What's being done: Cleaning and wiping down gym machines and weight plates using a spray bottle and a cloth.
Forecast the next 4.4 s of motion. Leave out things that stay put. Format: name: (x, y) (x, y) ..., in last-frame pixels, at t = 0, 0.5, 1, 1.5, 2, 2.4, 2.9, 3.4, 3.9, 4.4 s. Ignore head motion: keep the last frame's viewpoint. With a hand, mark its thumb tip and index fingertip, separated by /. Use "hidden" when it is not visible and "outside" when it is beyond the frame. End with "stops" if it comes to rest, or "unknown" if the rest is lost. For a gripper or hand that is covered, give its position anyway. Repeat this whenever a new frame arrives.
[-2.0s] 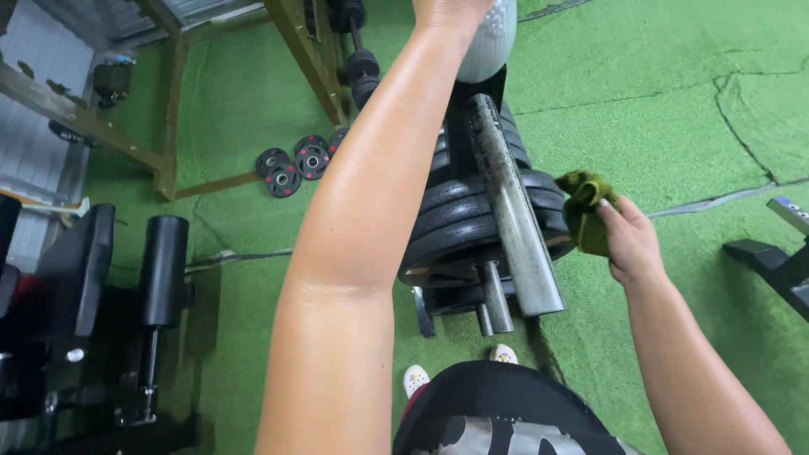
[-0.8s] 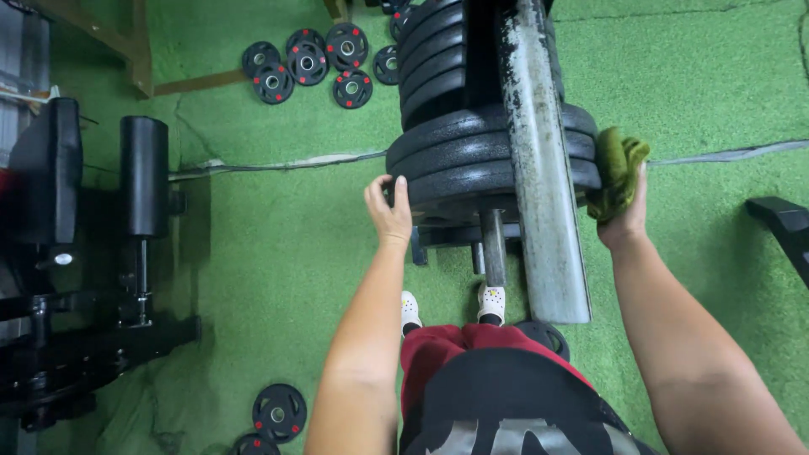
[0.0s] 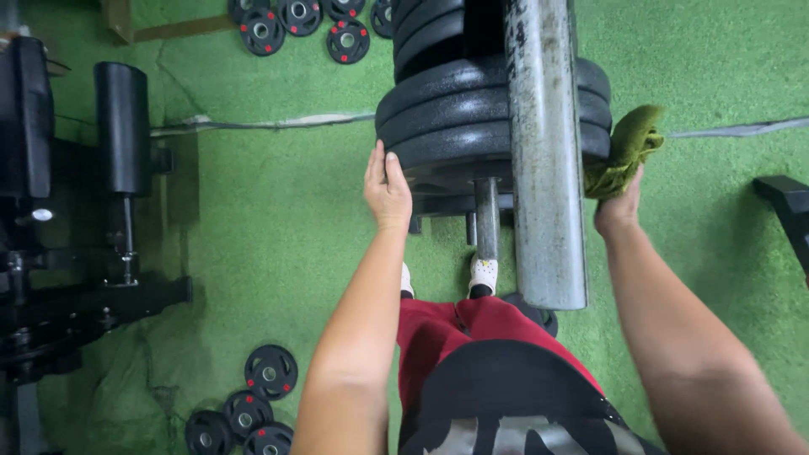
green cloth: (626, 152) (573, 210) (490, 189) (515, 261) (550, 288) (589, 94) (587, 97) (599, 101) (551, 133) (561, 127)
large black weight plate: (487, 154) (480, 156) (483, 161) (487, 219) stops
large black weight plate: (480, 109) (480, 109) (480, 109) (480, 109) (480, 109) (480, 109) (480, 109) (490, 143) (482, 185) (482, 158)
left hand: (389, 156)/(378, 142) (416, 171)/(436, 173) (426, 132)/(446, 121) (455, 178)/(465, 176) (450, 213)/(481, 216) (468, 149)/(478, 78) (479, 122)/(495, 83) (495, 159)/(487, 120) (500, 154)/(490, 151) (450, 142)/(428, 154)
right hand: (636, 156)/(613, 142) (592, 185)/(567, 178) (533, 134)/(511, 126) (578, 195)/(523, 180) (574, 218)/(540, 219) (538, 112)/(539, 85) (550, 93)/(509, 74) (549, 152)/(542, 119) (543, 143)/(546, 117) (543, 143)/(561, 124)

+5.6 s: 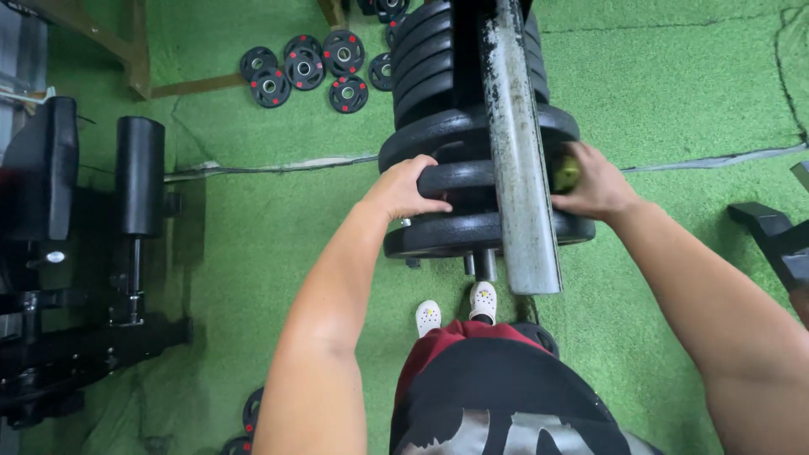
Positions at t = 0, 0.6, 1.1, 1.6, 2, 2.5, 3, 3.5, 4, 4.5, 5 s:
green cloth: (566, 172) (556, 160) (594, 173) (540, 98) (558, 105) (558, 118) (568, 122) (572, 126) (566, 130) (571, 154) (506, 139)
large black weight plate: (478, 177) (477, 178) (472, 194) stops
large black weight plate: (470, 128) (470, 128) (470, 128) (468, 118) (468, 118) (471, 147) (469, 159) (470, 153) (470, 168) (437, 163) (341, 178)
left hand: (447, 211)/(435, 165) (464, 204)/(428, 178) (437, 168)/(421, 154) (456, 128)/(423, 132) (457, 128)/(433, 130) (456, 145)/(429, 153) (445, 152)/(428, 164) (440, 146)/(427, 172) (438, 156)/(423, 184) (414, 152)/(418, 173) (396, 148)/(406, 154)
right hand: (545, 198)/(565, 141) (532, 191)/(554, 140) (582, 143)/(599, 138) (523, 122)/(529, 108) (536, 93)/(543, 98) (543, 118)/(555, 135) (554, 126)/(565, 142) (556, 126)/(562, 151) (552, 129)/(564, 151) (587, 139)/(578, 143) (493, 156)/(508, 134)

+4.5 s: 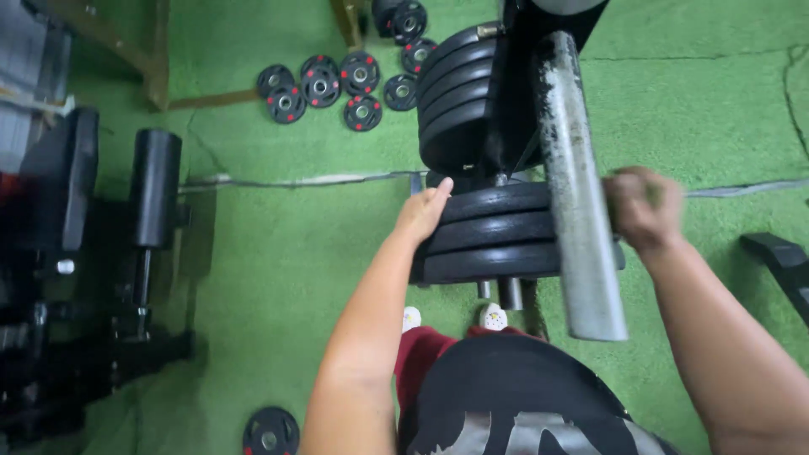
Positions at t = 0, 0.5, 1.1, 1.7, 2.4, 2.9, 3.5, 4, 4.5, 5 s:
green cloth: (612, 190) (546, 173) (451, 244) (524, 194) (598, 209) (604, 216) (516, 189) (421, 283) (464, 327) (418, 285)
left hand: (448, 181)/(448, 200) (433, 177)/(440, 182) (459, 203)/(465, 189) (521, 231)/(520, 189) (548, 235)/(547, 194) (549, 238)/(546, 199) (425, 182)/(429, 160) (435, 223)/(441, 187) (449, 275)/(459, 202) (442, 270)/(445, 204)
right hand: (631, 176)/(618, 179) (532, 189)/(548, 168) (415, 273)/(422, 253) (501, 255)/(515, 217) (593, 245)/(608, 212) (601, 225)/(590, 226) (487, 208)/(526, 174) (384, 277)/(392, 267) (471, 326)/(479, 320) (415, 280)/(431, 276)

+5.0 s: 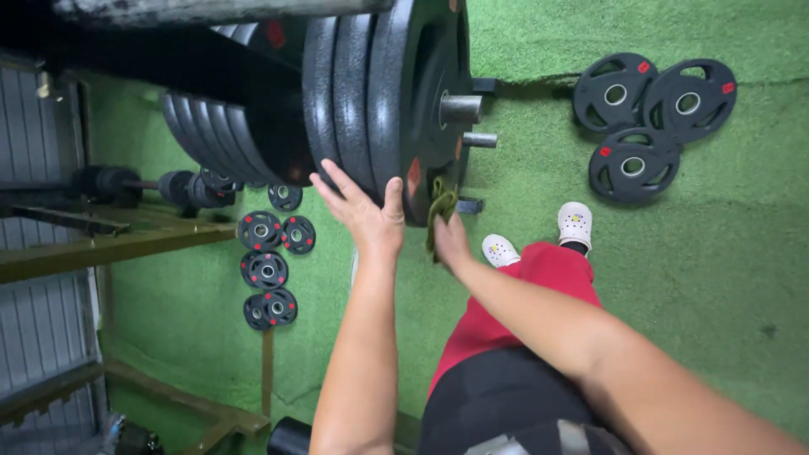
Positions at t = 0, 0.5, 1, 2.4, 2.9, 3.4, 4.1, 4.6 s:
green cloth: (441, 212) (449, 191) (451, 151) outside (468, 26) (472, 73) (424, 97) (600, 150)
left hand: (401, 181)/(322, 163) (428, 198)/(334, 182) (431, 200)/(335, 180) (413, 69)/(378, 33) (421, 75)/(385, 40) (413, 76)/(381, 43) (384, 78)/(376, 56) (510, 159)/(506, 120)
right hand: (434, 215)/(434, 195) (463, 197)/(459, 187) (444, 172)/(443, 156) (439, 35)/(433, 8) (465, 32)/(458, 27) (470, 107)/(460, 84) (421, 150)/(418, 105) (708, 106)/(629, 93)

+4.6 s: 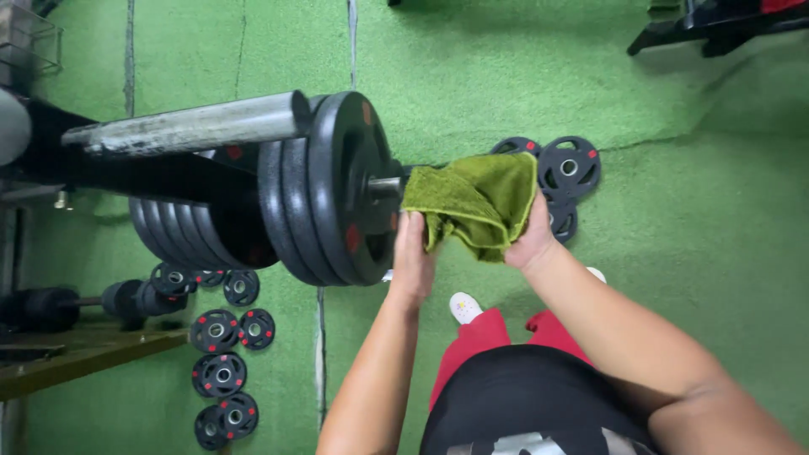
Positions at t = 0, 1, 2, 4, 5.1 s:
green cloth: (473, 202) (758, 158) (649, 182) (563, 221) (613, 212)
small black tri-grip weight plate: (560, 220) (560, 220) (560, 220) (543, 226) (597, 239)
left hand: (416, 215)/(411, 191) (743, 187)/(717, 161) (599, 143)/(656, 147) unknown
right hand: (526, 168)/(479, 165) (799, 155)/(759, 137) (678, 139)/(647, 153) (567, 217)/(572, 211) (612, 192)/(603, 182)

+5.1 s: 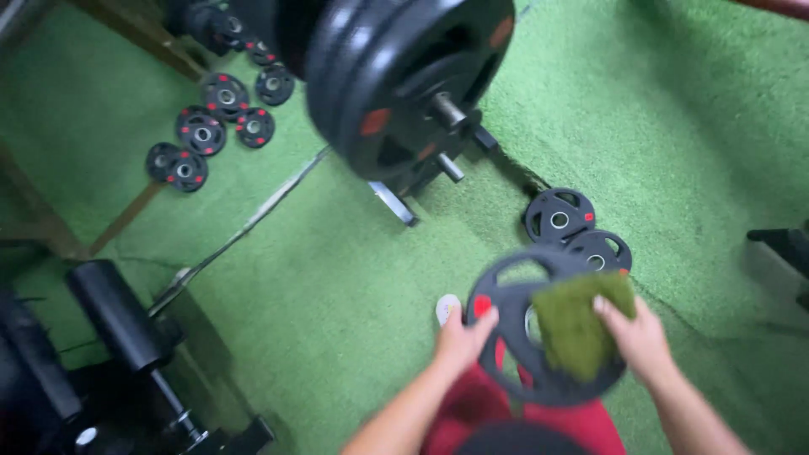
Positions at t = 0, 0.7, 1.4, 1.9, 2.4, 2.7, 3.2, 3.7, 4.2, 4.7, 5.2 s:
green cloth: (582, 321) (467, 18) outside outside (372, 31) outside (449, 2) outside outside outside outside
small black tri-grip weight plate: (546, 325) (431, 53) (398, 4) (394, 1) (390, 0) outside outside outside (395, 0) outside outside
left hand: (494, 313)/(475, 313) (352, 71)/(349, 102) (333, 15)/(331, 65) (331, 14)/(309, 45) (335, 3)/(293, 19) outside/(287, 11) (355, 10)/(289, 13) (353, 8)/(295, 6) (352, 8)/(299, 3) (501, 32)/outside (495, 33)/outside
right hand: (599, 306)/(603, 292) outside outside outside (410, 77)/(356, 46) (471, 5)/outside outside (441, 2)/outside outside outside outside

